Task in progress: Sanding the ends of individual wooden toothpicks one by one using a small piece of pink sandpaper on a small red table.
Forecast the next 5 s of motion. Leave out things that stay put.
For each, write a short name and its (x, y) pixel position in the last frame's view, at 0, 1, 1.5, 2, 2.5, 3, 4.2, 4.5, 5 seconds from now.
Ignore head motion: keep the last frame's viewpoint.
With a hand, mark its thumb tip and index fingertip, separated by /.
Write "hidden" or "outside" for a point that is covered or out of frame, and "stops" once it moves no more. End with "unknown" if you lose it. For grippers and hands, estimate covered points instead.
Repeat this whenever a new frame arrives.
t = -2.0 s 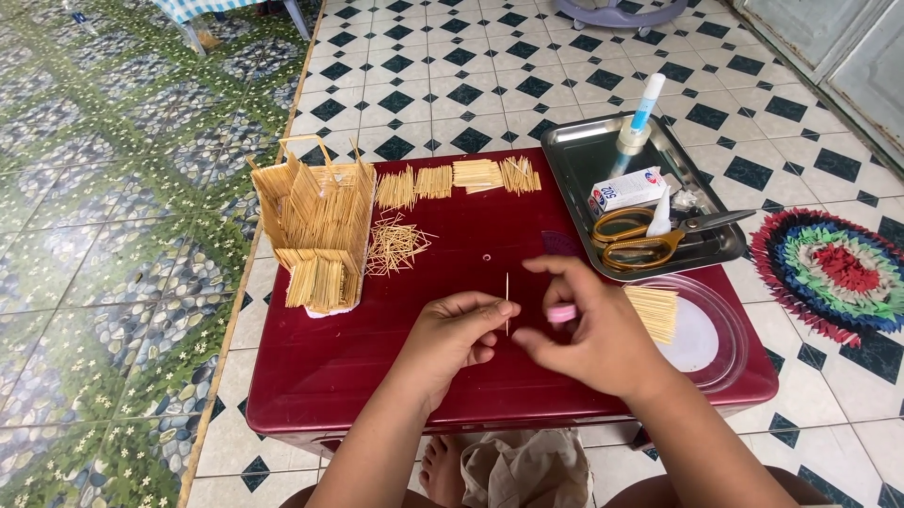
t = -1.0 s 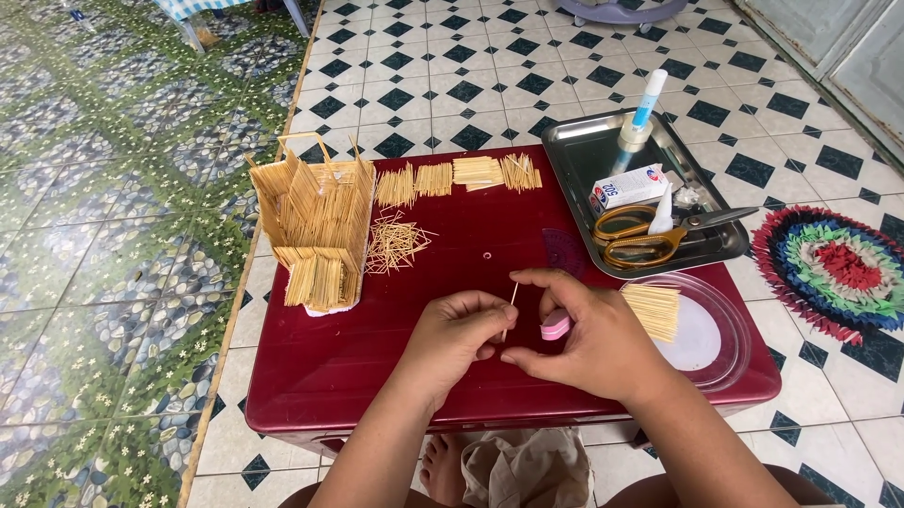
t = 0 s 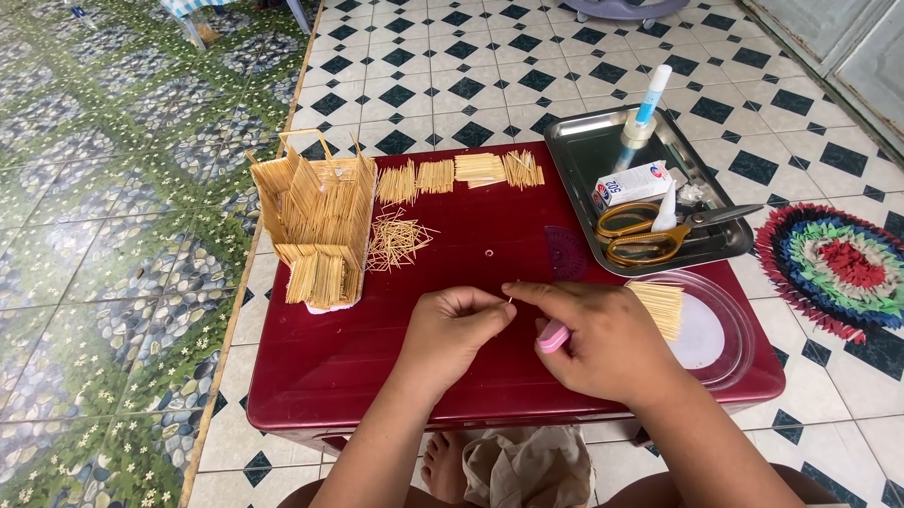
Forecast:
pink sandpaper piece: (552, 336) (548, 329) (553, 326) (555, 323) (553, 324) (548, 324) (570, 303) (559, 317) (555, 322)
right hand: (550, 329)/(507, 294) (521, 365)/(513, 287) (525, 365)/(519, 288) (528, 361)/(522, 286) (524, 360)/(519, 285) (520, 361)/(515, 279) (548, 322)/(542, 261) (525, 359)/(520, 269) (521, 359)/(516, 279)

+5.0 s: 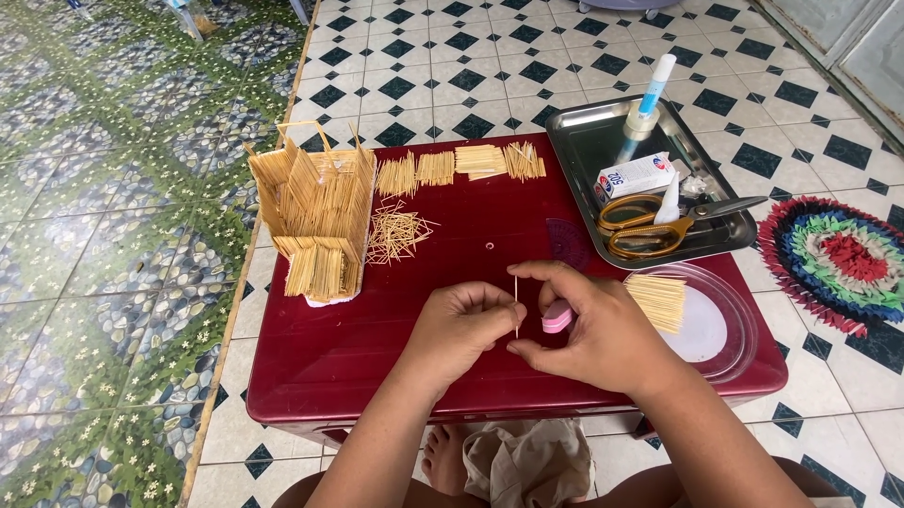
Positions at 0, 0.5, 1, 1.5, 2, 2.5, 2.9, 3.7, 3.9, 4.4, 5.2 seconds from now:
pink sandpaper piece: (557, 317) (554, 318) (556, 317) (558, 316) (556, 318) (556, 317) (582, 305) (560, 281) (559, 283) (561, 280) (568, 272)
wooden toothpick: (517, 306) (516, 307) (518, 304) (520, 303) (520, 304) (518, 305) (527, 300) (551, 244) (547, 248) (553, 243) (550, 229)
left hand: (515, 317)/(520, 313) (515, 319)/(523, 317) (517, 321)/(522, 320) (525, 323)/(521, 323) (529, 323)/(519, 325) (520, 323)/(527, 323) (508, 319)/(512, 300) (502, 305)/(501, 290) stops
right hand: (522, 354)/(517, 275) (525, 355)/(520, 277) (526, 354)/(521, 276) (525, 350)/(522, 275) (525, 351)/(521, 275) (524, 351)/(521, 276) (545, 305)/(542, 299) (555, 273)/(566, 273) (552, 267)/(560, 269) (558, 272)/(562, 269) (573, 286)/(574, 254)

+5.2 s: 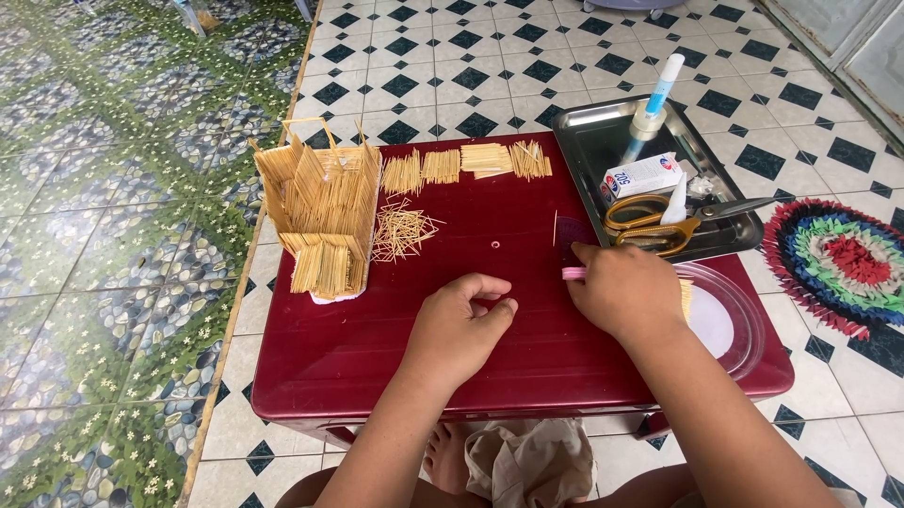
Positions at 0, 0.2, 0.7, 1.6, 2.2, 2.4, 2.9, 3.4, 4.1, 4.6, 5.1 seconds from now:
pink sandpaper piece: (573, 272) (563, 280) (555, 297) (565, 302) (624, 271) (724, 249) (701, 273) (704, 271) (576, 291) (578, 315) (570, 320)
wooden toothpick: hidden hidden hidden hidden hidden hidden hidden hidden (519, 278) (518, 301) (524, 309)
left hand: (510, 308)/(510, 295) (508, 309)/(509, 295) (508, 310)/(507, 297) (509, 310)/(506, 296) (507, 310)/(505, 294) (506, 305)/(506, 290) (504, 305)/(505, 289) (504, 305)/(503, 290) (518, 290)/(520, 288) (519, 311)/(523, 312) (525, 313)/(527, 316)
right hand: (579, 286)/(580, 254) (564, 284)/(561, 248) (559, 299)/(551, 267) (570, 307)/(566, 274) (624, 278)/(600, 243) (716, 281)/(704, 256) (693, 305)/(705, 296) (695, 288)/(709, 291) (526, 307)/(527, 309) (534, 358)/(528, 264) (535, 357)/(526, 281)

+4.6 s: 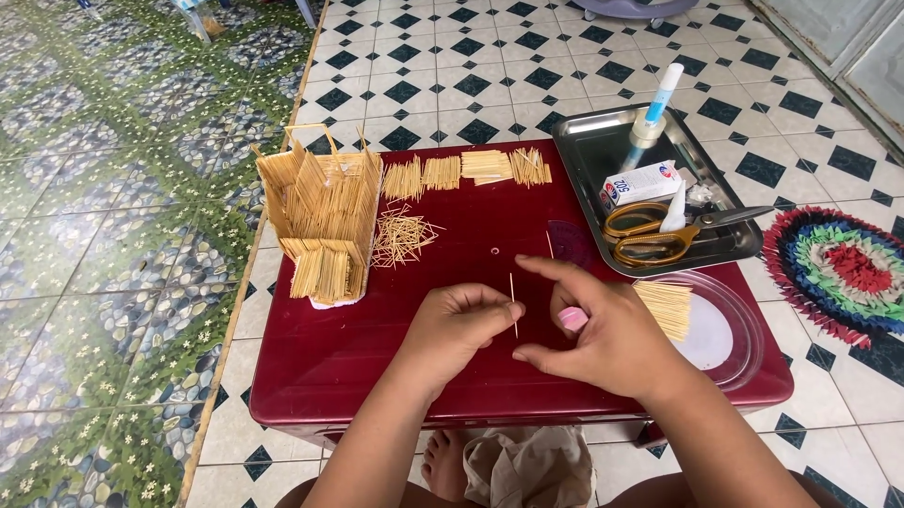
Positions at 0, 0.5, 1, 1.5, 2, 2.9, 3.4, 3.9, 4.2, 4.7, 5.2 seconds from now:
pink sandpaper piece: (572, 319) (564, 324) (567, 323) (558, 336) (566, 330) (555, 328) stops
left hand: (514, 315)/(518, 316) (520, 316)/(522, 320) (506, 303)/(510, 303) (519, 321)/(524, 314) (507, 301)/(510, 298) (516, 319)/(522, 312) stops
right hand: (529, 361)/(522, 268) (530, 360)/(521, 285) (534, 357)/(527, 284) (551, 324)/(505, 289) (538, 342)/(524, 307) (532, 359)/(519, 282) (532, 356)/(518, 282) (532, 354)/(520, 280) stops

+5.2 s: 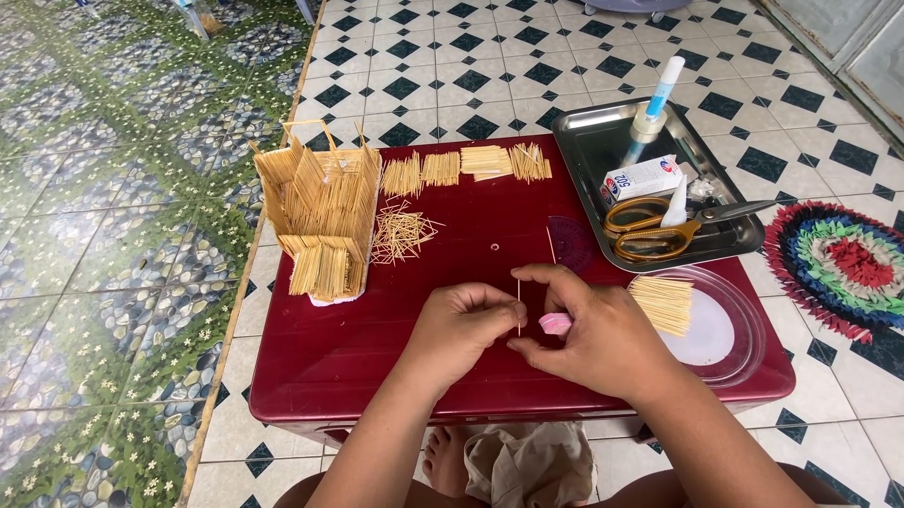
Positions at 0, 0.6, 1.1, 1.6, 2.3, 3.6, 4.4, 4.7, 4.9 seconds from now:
pink sandpaper piece: (555, 323) (538, 292) (552, 261) (529, 299) (556, 266) (539, 288) (558, 269) (549, 269) (532, 305)
wooden toothpick: (518, 308) (519, 287) (520, 292) (524, 288) (518, 296) (503, 302) (530, 301) (527, 300) (531, 291)
right hand: (533, 351)/(525, 277) (551, 297)/(540, 310) (570, 263)/(556, 289) (544, 299)/(542, 325) (571, 272)/(558, 293) (556, 287)/(540, 309) (577, 273)/(561, 298) (569, 275)/(554, 297) (551, 303)/(544, 329)

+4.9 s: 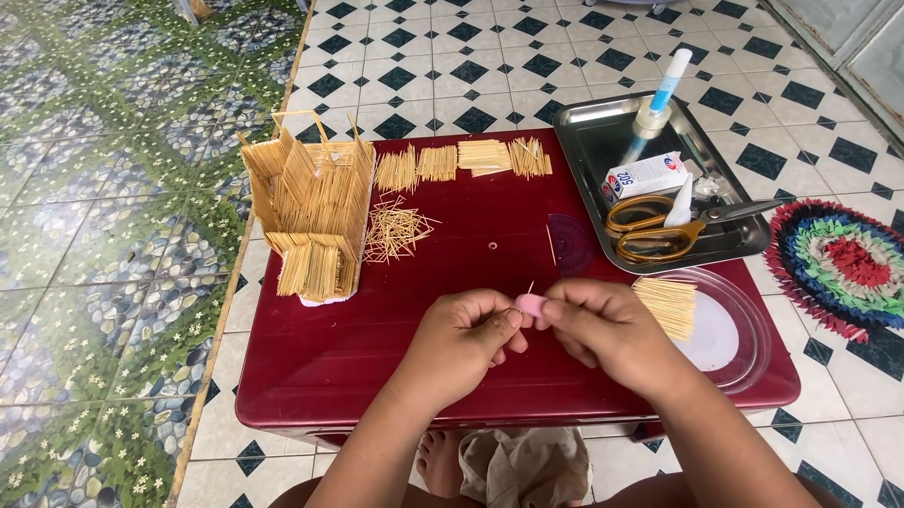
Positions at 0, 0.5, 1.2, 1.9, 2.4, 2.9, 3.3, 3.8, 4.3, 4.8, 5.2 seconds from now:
pink sandpaper piece: (531, 305) (552, 258) (571, 314) (570, 317) (568, 316) (564, 320) (562, 322) (560, 321) (560, 320) (573, 311) (568, 312)
wooden toothpick: (530, 291) (516, 297) (522, 307) (525, 313) (526, 313) (523, 318) (523, 319) (521, 318) (523, 317) (518, 312) (515, 311)
right hand: (551, 304)/(543, 330) (570, 270)/(554, 287) (523, 361)/(524, 272) (525, 358)/(525, 280) (521, 361)/(525, 278) (523, 364)/(521, 288) (522, 365)/(518, 288) (522, 364)/(520, 287) (521, 363)/(519, 285) (529, 367)/(533, 266) (526, 367)/(529, 269)

